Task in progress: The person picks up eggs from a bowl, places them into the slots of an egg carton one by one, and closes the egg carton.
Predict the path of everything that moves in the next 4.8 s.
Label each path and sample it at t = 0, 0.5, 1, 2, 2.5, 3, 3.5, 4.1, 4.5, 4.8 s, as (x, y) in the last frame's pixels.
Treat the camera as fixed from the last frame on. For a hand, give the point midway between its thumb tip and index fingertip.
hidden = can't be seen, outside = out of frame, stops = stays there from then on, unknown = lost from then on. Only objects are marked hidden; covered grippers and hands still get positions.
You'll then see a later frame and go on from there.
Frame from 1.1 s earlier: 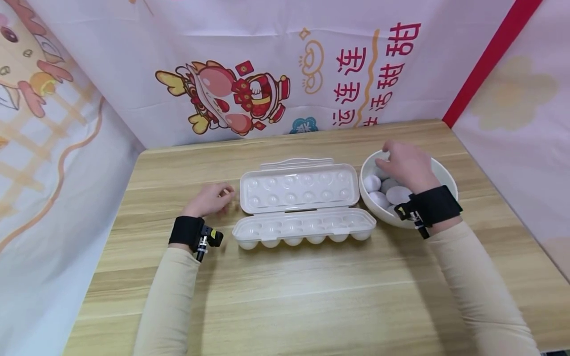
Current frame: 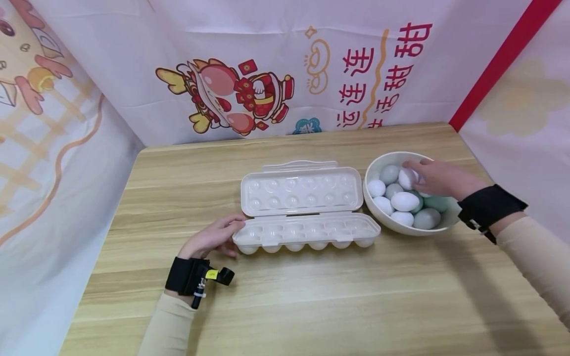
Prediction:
white egg: hidden hidden hidden (424, 180) (419, 171) (400, 183) (365, 201) (301, 220) (267, 228) (259, 225)
right hand: (401, 177) (401, 182) (402, 184) (419, 179) (405, 178) (386, 190) (351, 208) (293, 226) (257, 235) (243, 230)

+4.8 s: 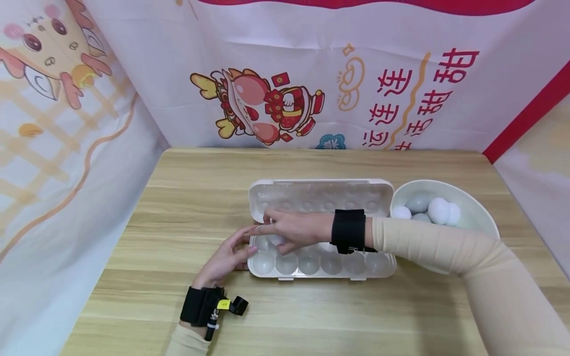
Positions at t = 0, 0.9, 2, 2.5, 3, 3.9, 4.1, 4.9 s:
white egg: (277, 238) (262, 243) stops
right hand: (261, 242) (258, 244) (312, 239) (377, 216) (401, 227) (395, 222) (396, 219) (400, 209)

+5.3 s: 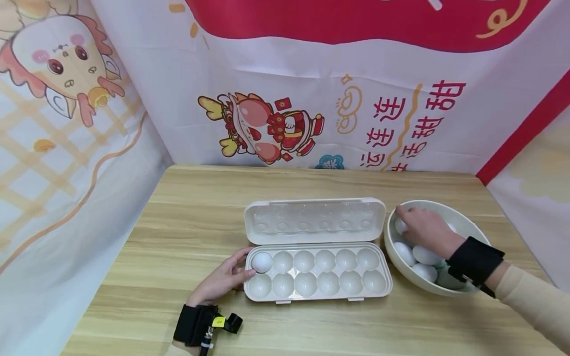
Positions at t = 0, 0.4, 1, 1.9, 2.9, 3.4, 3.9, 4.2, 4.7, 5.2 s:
white egg: (402, 224) (402, 223) (398, 220) (372, 235) (352, 242) (340, 249) (315, 257) (301, 258) (294, 257) (291, 257)
right hand: (397, 224) (396, 224) (390, 223) (362, 238) (344, 244) (331, 251) (308, 261) (296, 261) (290, 256) (287, 257)

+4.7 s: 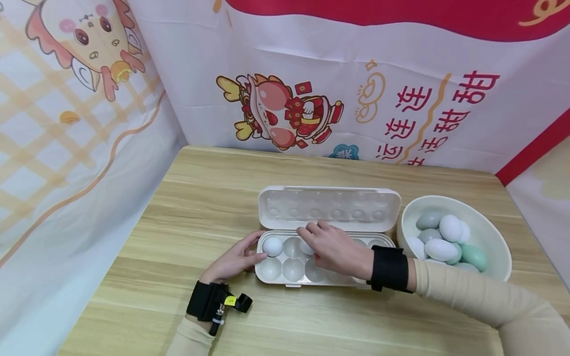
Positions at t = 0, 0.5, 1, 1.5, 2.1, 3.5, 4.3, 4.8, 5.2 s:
white egg: (307, 245) (304, 245) (294, 245) stops
right hand: (303, 244) (300, 245) (289, 246) (288, 250) (300, 246) (371, 234) (401, 232) (424, 230) (436, 229)

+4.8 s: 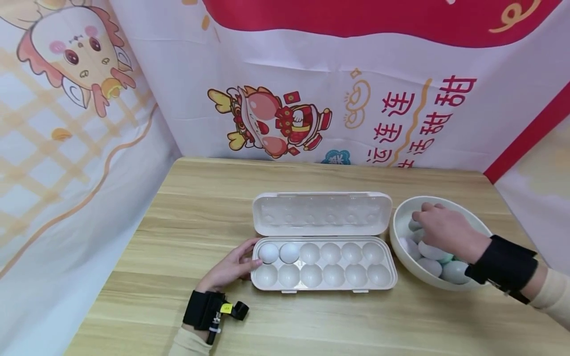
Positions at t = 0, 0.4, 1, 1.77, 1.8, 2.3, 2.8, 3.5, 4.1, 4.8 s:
white egg: (438, 227) (436, 228) (434, 229) (434, 227) (434, 227) (430, 224) (425, 223) (406, 220) (385, 229) (355, 239)
right hand: (414, 230) (426, 229) (424, 229) (420, 231) (419, 231) (418, 230) (414, 231) (399, 225) (378, 233) (349, 242)

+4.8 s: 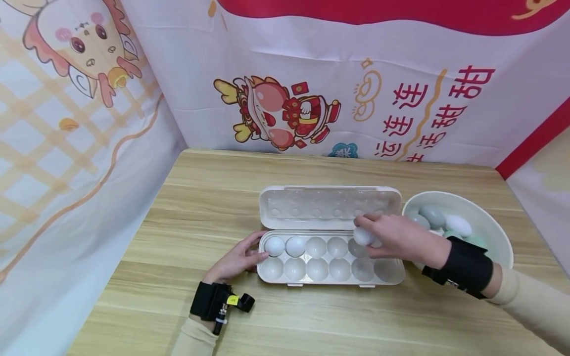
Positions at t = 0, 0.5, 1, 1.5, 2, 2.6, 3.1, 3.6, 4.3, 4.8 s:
white egg: (363, 235) (346, 241) (323, 245) (316, 247) stops
right hand: (357, 238) (338, 244) (318, 248) (313, 249) (312, 247) (318, 247) (328, 244) (344, 238) (368, 227) (385, 217)

